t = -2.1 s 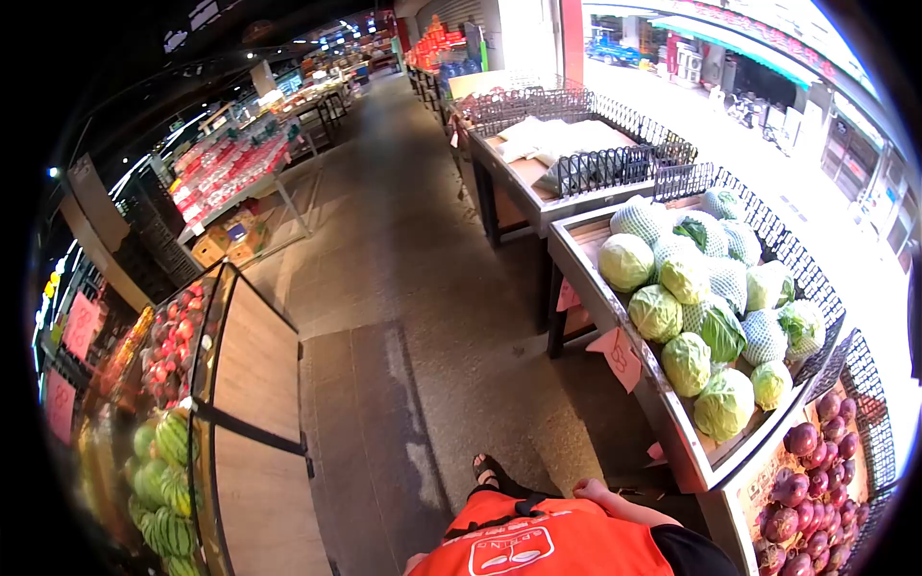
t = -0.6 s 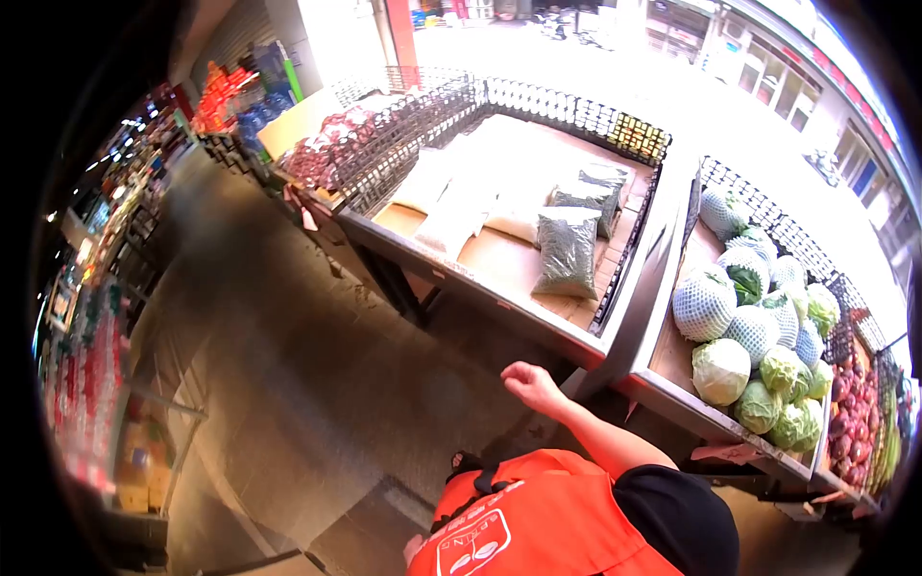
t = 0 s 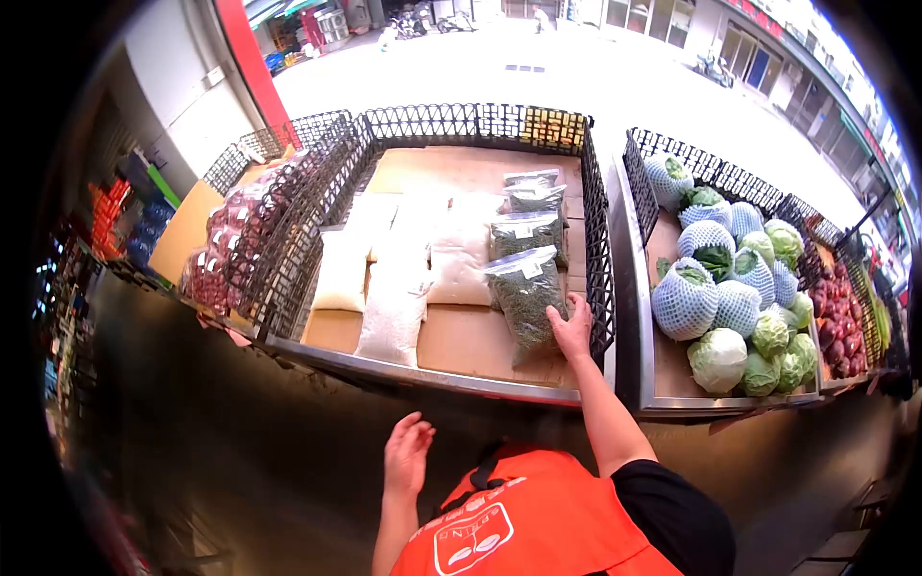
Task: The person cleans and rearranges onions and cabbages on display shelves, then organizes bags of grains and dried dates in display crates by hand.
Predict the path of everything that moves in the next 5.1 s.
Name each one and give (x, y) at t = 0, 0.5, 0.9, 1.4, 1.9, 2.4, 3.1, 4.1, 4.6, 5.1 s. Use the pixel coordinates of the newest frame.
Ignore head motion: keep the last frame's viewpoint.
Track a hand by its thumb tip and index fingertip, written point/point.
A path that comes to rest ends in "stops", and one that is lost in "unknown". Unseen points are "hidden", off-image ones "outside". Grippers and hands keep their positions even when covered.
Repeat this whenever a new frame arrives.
bag of green mung beans: (529, 302) (522, 309) (526, 314) (533, 312) (539, 317) (548, 315) stops
bag of fine beige grain: (461, 262) (461, 262) (461, 262) (461, 262) (461, 262) (461, 262) (460, 260) (442, 312) (442, 305) (435, 300)
left hand: (414, 428)/(414, 414) (505, 299)/(499, 293) (519, 291)/(499, 272) (524, 283)/(505, 262) (525, 291)/(508, 268) (399, 318)/(376, 289) (398, 319)/(368, 293) (424, 320)/(408, 281) (426, 297)/(430, 287) (424, 298)/(426, 288)
right hand: (550, 309)/(571, 295) (532, 311)/(544, 312) (531, 287)/(558, 277) (539, 285)/(553, 277) (555, 289)/(575, 283) (477, 259)/(500, 244) (469, 226)/(477, 230) (461, 288)/(463, 284) (481, 209)/(475, 219) (461, 205)/(480, 191)

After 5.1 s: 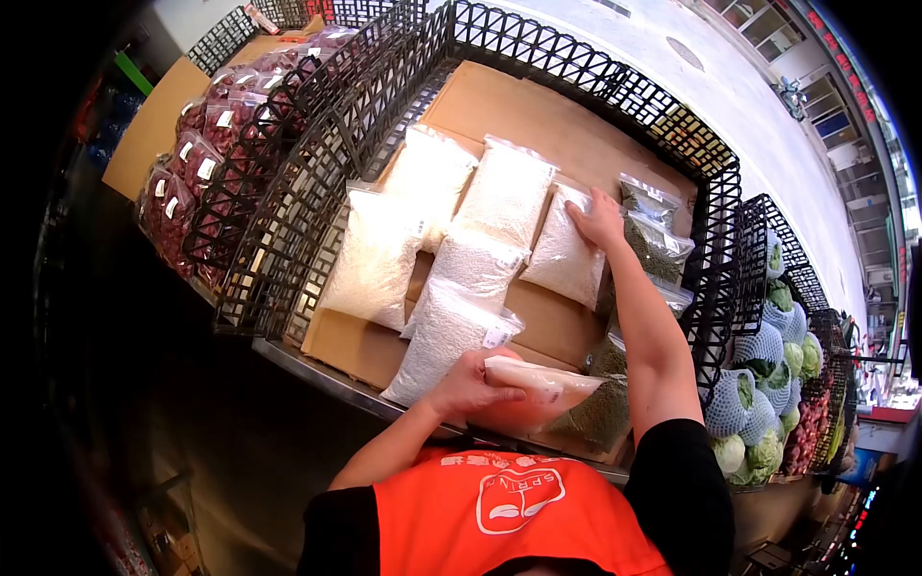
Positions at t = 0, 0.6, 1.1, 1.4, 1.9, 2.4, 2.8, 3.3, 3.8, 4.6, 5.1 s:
bag of fine beige grain: (533, 396) (537, 404) (540, 417) (534, 414) (523, 400) (529, 383) (551, 384) (535, 383) stops
bag of white grain: (568, 248) (568, 248) (568, 248) (568, 248) (570, 251) (559, 299) (552, 308) (548, 298) (562, 298) stops
left hand: (523, 395)/(522, 370) (526, 407)/(526, 383) (527, 423)/(526, 397) (525, 417)/(522, 392) (514, 393)/(511, 368) (512, 365)/(513, 351) (555, 357)/(539, 341) (534, 351)/(501, 315) (461, 342)/(423, 295) (456, 347)/(426, 303) (473, 355)/(432, 320)
right hand: (566, 204)/(593, 190) (482, 317)/(495, 317) (474, 331)/(480, 343) (482, 294)/(485, 297) (569, 206)/(589, 197) (552, 254)/(568, 236) (546, 295)/(557, 268) (549, 287)/(557, 264) (613, 388)/(625, 370) (615, 460)/(623, 453) (620, 458)/(626, 452)

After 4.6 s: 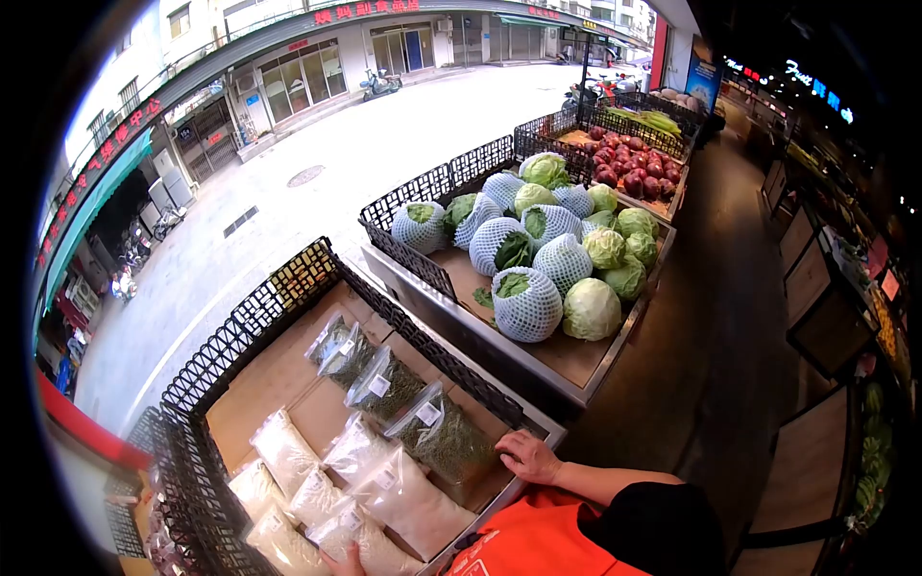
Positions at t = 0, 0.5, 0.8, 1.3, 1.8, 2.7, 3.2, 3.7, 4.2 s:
left hand: (351, 543)/(325, 542) (340, 540)/(326, 546) (324, 535)/(305, 537) (317, 492)/(294, 482) (294, 437)/(269, 425) (294, 429)/(270, 420) (305, 471)/(297, 459) (272, 516)/(257, 514) (227, 478)/(229, 489)

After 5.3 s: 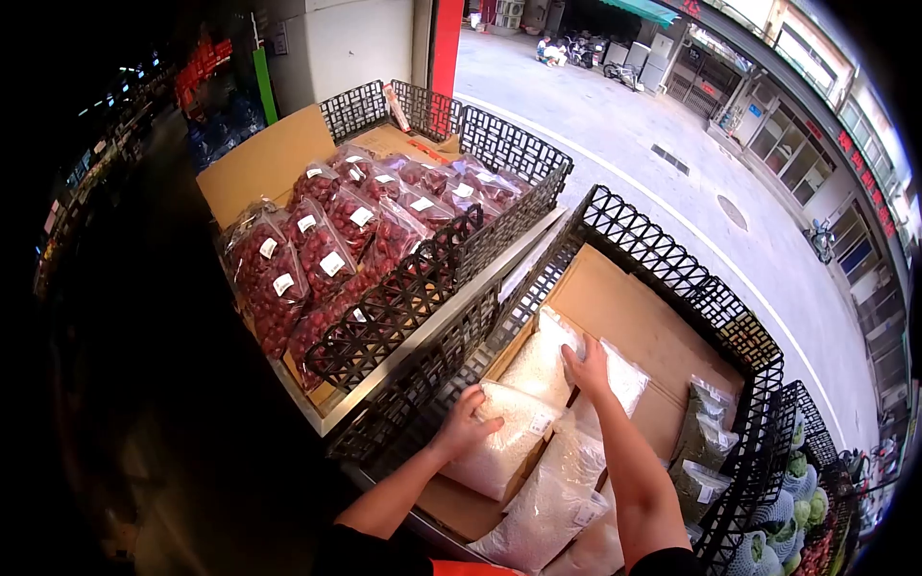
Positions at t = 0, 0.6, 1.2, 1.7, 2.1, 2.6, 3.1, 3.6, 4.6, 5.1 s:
bag of cream-colored grain: (497, 439) (477, 469) (472, 483) stops
bag of cream-colored grain: (543, 361) (513, 402) (509, 409) (525, 405) stops
left hand: (498, 422)/(492, 393) (486, 450)/(491, 430) (478, 455)/(458, 424) (511, 481)/(501, 436) (492, 488)/(488, 448) (502, 501)/(499, 463) (458, 566)/(447, 541) outside unknown
right hand: (560, 350)/(585, 333) (511, 405)/(530, 376) (513, 413)/(537, 386) (550, 433)/(568, 404) (639, 511)/(654, 492) (601, 563)/(634, 548) (650, 539)/(671, 521) (703, 437)/(716, 427) unknown

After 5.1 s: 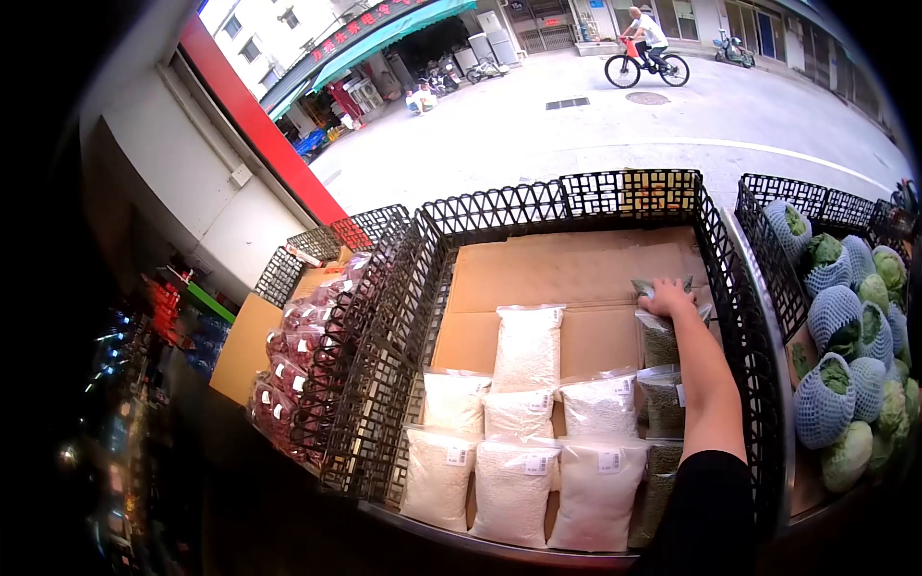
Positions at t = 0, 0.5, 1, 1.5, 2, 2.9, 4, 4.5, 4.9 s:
bag of red dates: hidden hidden hidden hidden (227, 338) (287, 323) (247, 340) (264, 356) (261, 353)
bag of brown dried goods: (259, 395) (259, 395) (259, 395) (259, 395) (259, 395) (259, 400) (240, 394) (242, 392) (247, 397)

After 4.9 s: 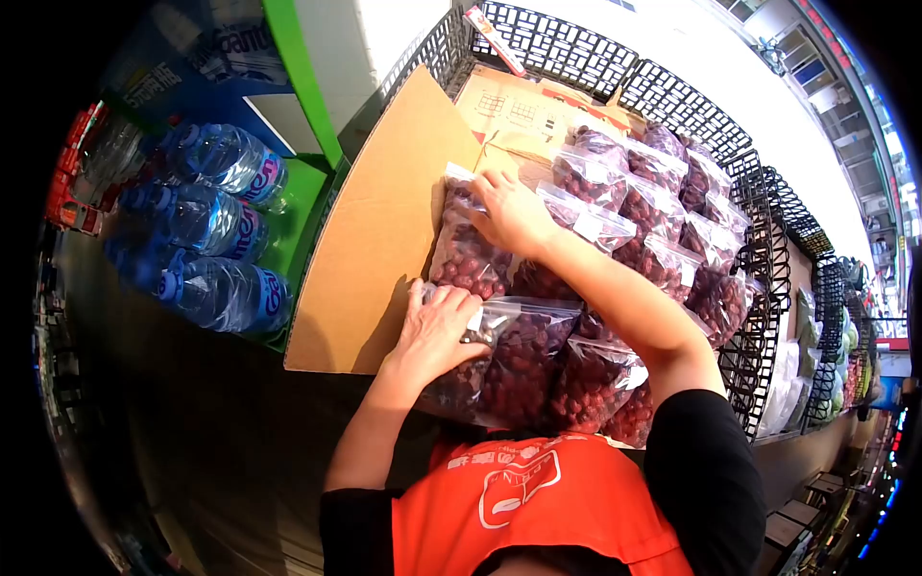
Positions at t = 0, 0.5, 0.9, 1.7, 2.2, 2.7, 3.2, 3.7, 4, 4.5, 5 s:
bag of brown dried goods: (454, 367) (454, 365) (450, 361) (461, 345) (444, 326) stops
bag of red dates: (524, 360) (520, 367) (523, 357) (531, 332) stops
bag of red dates: (589, 177) (589, 177) (589, 177) (589, 177) (589, 177) (591, 187) (587, 199) stops
bag of red dates: (598, 144) (598, 144) (598, 144) (598, 144) (598, 144) (598, 144) (598, 144) (593, 149) (582, 157) (602, 156) (602, 156)
left hand: (480, 348)/(477, 303) (486, 343)/(471, 304) (485, 341)/(471, 316) (511, 349)/(522, 297) (518, 382)/(555, 330) (522, 383)/(550, 334) (533, 379)/(554, 328) (538, 377)/(553, 325) (541, 377)/(557, 324) (537, 365)/(544, 317) (505, 368)/(499, 319)
right hand: (474, 218)/(479, 200) (526, 322)/(534, 311) (558, 323)/(552, 315) (574, 264)/(588, 242) (562, 237)/(574, 233) (573, 200)/(590, 180) (571, 191)/(595, 186) (578, 143)/(598, 134) (567, 154)/(587, 136) (602, 211)/(607, 187) (629, 281)/(637, 252)

